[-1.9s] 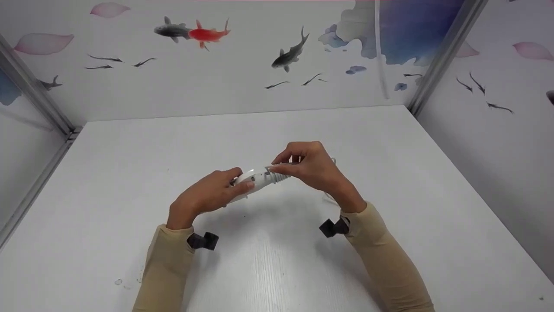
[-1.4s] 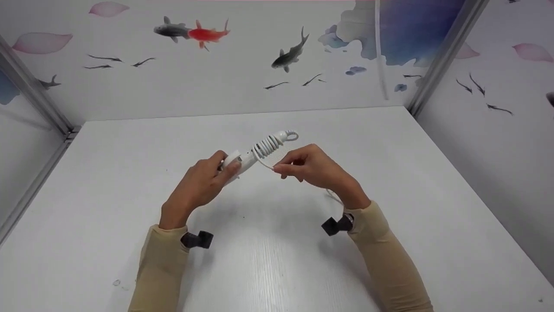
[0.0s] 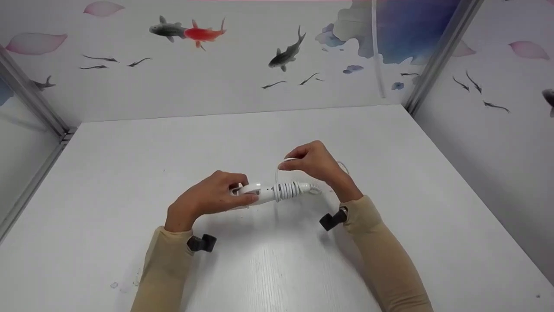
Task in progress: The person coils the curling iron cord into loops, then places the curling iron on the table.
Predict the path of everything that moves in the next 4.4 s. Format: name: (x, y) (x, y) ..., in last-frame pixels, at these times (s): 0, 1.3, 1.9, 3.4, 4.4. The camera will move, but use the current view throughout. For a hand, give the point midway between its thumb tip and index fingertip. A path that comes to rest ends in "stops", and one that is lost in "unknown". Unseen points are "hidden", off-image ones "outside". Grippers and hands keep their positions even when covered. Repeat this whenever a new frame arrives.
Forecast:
white curling iron with cord: (266, 194) (251, 177) (252, 171) (263, 179) (265, 191)
left hand: (257, 199) (248, 181) (246, 176) (257, 185) (262, 194)
right hand: (286, 167) (271, 173) (280, 188) (288, 179) (281, 175)

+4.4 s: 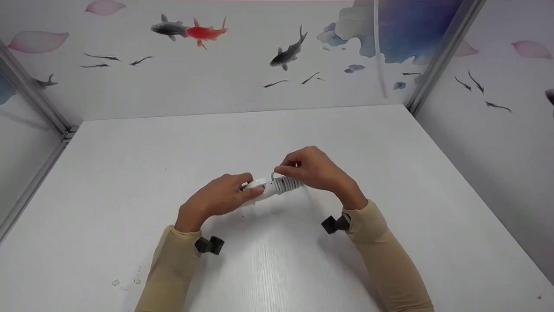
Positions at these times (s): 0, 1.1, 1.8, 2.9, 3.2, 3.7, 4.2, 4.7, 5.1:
white curling iron with cord: (266, 190) (248, 164) (255, 172) (264, 205) (262, 195) (251, 176) (251, 168) (258, 178) (265, 188)
left hand: (263, 193) (246, 171) (248, 178) (261, 207) (259, 198) (250, 180) (249, 170) (256, 179) (263, 189)
right hand: (282, 174) (274, 193) (281, 193) (279, 186) (275, 182) (270, 186) (267, 186) (274, 187) (276, 187)

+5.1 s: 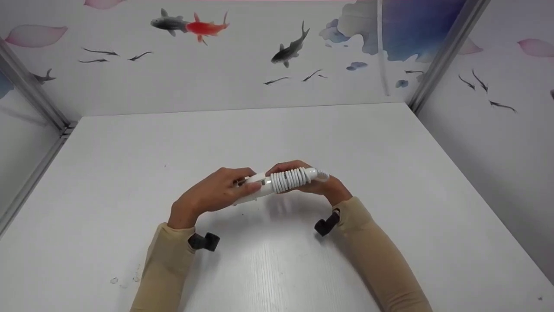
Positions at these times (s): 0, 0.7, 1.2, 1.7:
white curling iron with cord: (266, 186) (265, 190) (262, 198) (264, 193)
left hand: (264, 188) (262, 194) (260, 201) (260, 195)

